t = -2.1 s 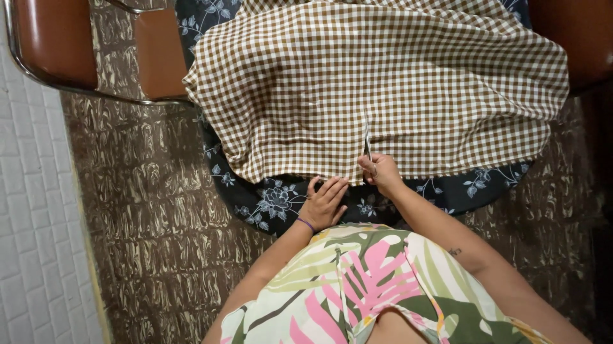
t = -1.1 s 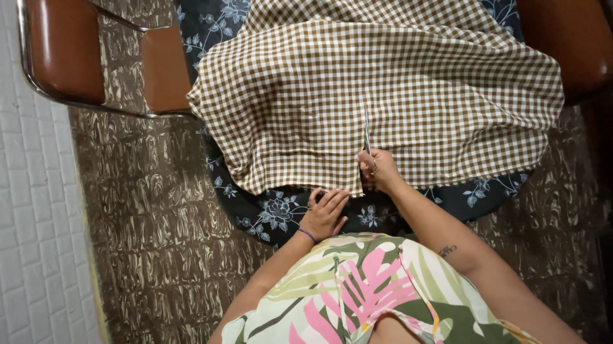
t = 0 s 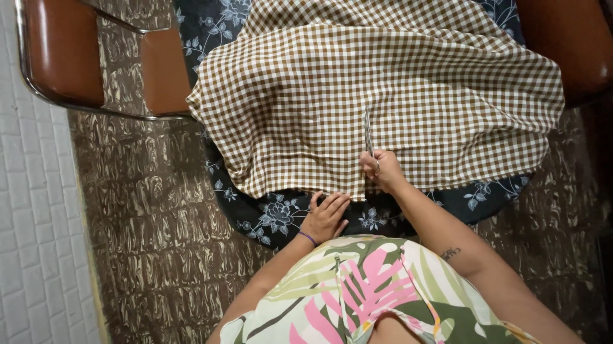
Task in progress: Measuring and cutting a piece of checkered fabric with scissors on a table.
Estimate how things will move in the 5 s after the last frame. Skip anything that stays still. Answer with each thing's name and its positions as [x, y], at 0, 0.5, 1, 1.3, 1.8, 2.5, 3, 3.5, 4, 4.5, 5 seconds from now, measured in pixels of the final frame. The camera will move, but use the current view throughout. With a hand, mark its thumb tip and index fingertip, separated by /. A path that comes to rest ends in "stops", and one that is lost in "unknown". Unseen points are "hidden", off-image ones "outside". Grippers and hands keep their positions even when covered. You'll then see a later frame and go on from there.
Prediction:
brown and white checkered fabric: [372, 100] [371, 99] [370, 99] [370, 97] [368, 93] [369, 92] stops
metal scissors: [369, 141] [369, 130] [369, 128] [369, 123] [368, 106] [367, 104] [367, 87] [367, 86] [367, 79] [365, 68] [366, 67]
right hand: [358, 152]/[364, 163] [359, 137]/[361, 146] [358, 140]/[360, 144] [358, 138]/[359, 141] [358, 116]/[357, 127] [355, 119]/[357, 125] [358, 98]/[356, 110] [356, 101]/[358, 108] [357, 90]/[358, 101] [355, 77]/[356, 91] [352, 79]/[356, 90]

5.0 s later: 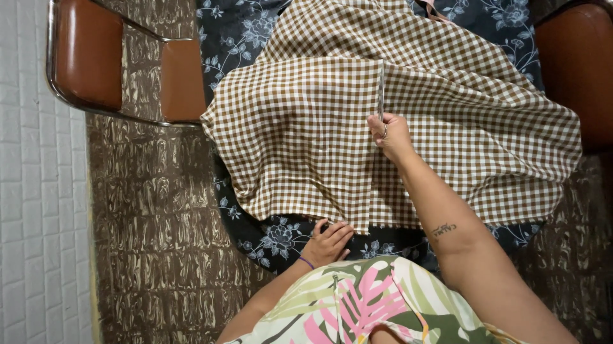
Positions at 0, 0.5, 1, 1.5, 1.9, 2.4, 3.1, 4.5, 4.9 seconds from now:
brown and white checkered fabric: [379, 122] [378, 123] [380, 126] [367, 153] [359, 176] [354, 153] [371, 157] [351, 138] [345, 136]
metal scissors: [381, 101] [380, 112] [418, 196] [400, 259] [363, 283] [505, 214] [516, 202] [448, 50] [429, 43]
left hand: [350, 249]/[354, 232] [351, 248]/[353, 233] [326, 225]/[326, 216] [284, 273]/[285, 269] [331, 274]/[338, 234] [269, 247]/[261, 235] [517, 264]/[516, 260] [312, 111]/[285, 76] [280, 116]/[281, 118]
right hand: [367, 113]/[369, 123] [366, 120]/[369, 136] [422, 213]/[430, 201] [390, 293]/[402, 265] [347, 315]/[358, 291] [481, 218]/[509, 214] [491, 197]/[498, 214] [434, 80]/[451, 70] [410, 74]/[422, 63]

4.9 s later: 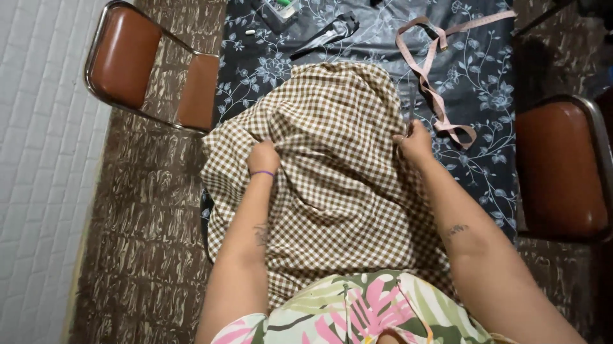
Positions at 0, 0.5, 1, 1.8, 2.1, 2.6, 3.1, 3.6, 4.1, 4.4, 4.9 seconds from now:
brown and white checkered fabric: [326, 177] [390, 125] [388, 137] [387, 165] [383, 168] [378, 175] [351, 178] [350, 169] [366, 182] [379, 188] [393, 199]
metal scissors: [411, 113] [604, 91] [506, 185] [480, 244] [475, 255] [478, 272] [393, 283] [391, 255] [488, 194] [590, 175] [477, 201]
left hand: [269, 148]/[271, 150] [273, 14]/outside [294, 174]/[262, 157] [230, 222]/[236, 226] [291, 245]/[290, 250] [256, 215]/[254, 213] [217, 246]/[209, 240] [340, 287]/[350, 277] [341, 335]/[347, 332] outside outside
right hand: [390, 136]/[403, 129] [610, 73]/outside [476, 206]/[500, 207] [450, 257]/[466, 258] [441, 274]/[461, 275] [450, 279]/[465, 279] [370, 293]/[386, 287] [363, 265]/[376, 265] [490, 175]/[480, 169] [581, 169]/[575, 159] [472, 224]/[479, 217]

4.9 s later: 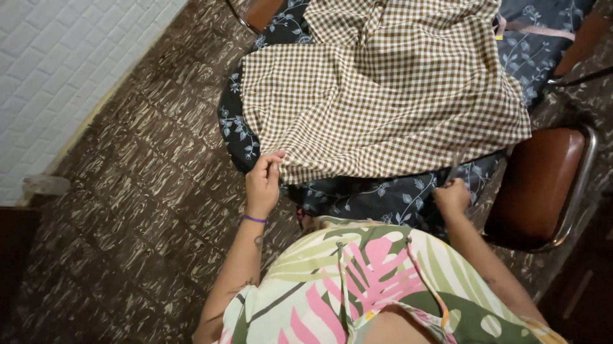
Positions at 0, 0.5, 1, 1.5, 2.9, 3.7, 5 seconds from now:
brown and white checkered fabric: [388, 94] [384, 86] [385, 88] [385, 88] [399, 83] [397, 108] [407, 19]
metal scissors: [453, 172] [445, 147] [579, 144] [472, 166] hidden [548, 175] hidden
left hand: [275, 162]/[281, 164] [262, 179]/[264, 180] [257, 177]/[261, 177] [275, 178]/[273, 162] [270, 148]/[270, 151] [281, 186]/[280, 188] outside
right hand: [439, 190]/[447, 187] [452, 127]/[441, 127] [549, 130]/[568, 126] [444, 175]/[469, 179] unknown

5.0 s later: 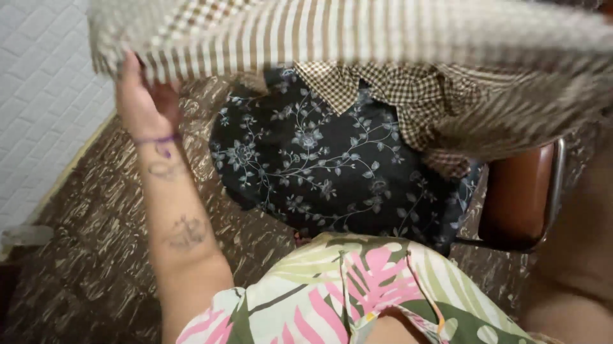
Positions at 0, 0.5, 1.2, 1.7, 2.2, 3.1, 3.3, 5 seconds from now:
brown and white checkered fabric: [383, 53] [343, 113] [340, 134] [336, 141] [336, 147] [339, 159] [339, 159] [342, 140]
metal scissors: hidden [478, 168] [438, 189] [482, 181] [516, 152] [489, 183] [482, 186] hidden
left hand: [129, 50]/[133, 43] [197, 158]/[203, 168] [367, 221]/[371, 212] [353, 214]/[361, 208] [317, 193]/[305, 170] [306, 189]/[293, 164] [296, 185]/[285, 161] [333, 69]/[329, 55]

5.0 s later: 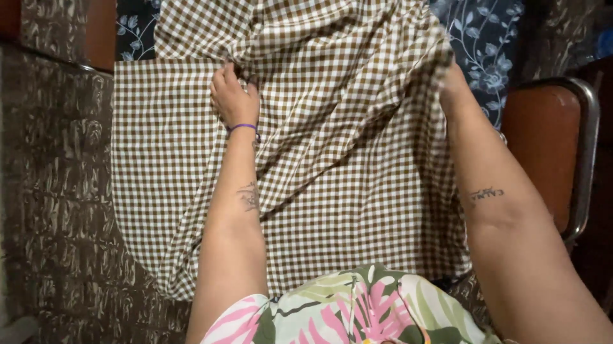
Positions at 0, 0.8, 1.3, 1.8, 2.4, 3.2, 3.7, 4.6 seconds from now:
brown and white checkered fabric: [297, 143] [322, 130] [300, 158] stops
metal scissors: hidden hidden [500, 96] [450, 232] [468, 260] [472, 330] [464, 326] [450, 300]
left hand: [248, 84]/[232, 65] [217, 78]/[212, 84] [180, 85]/[173, 90] [339, 248]/[317, 210] [383, 306]/[363, 268] [439, 341]/[440, 305] [427, 329]/[443, 301] [427, 329]/[446, 305]

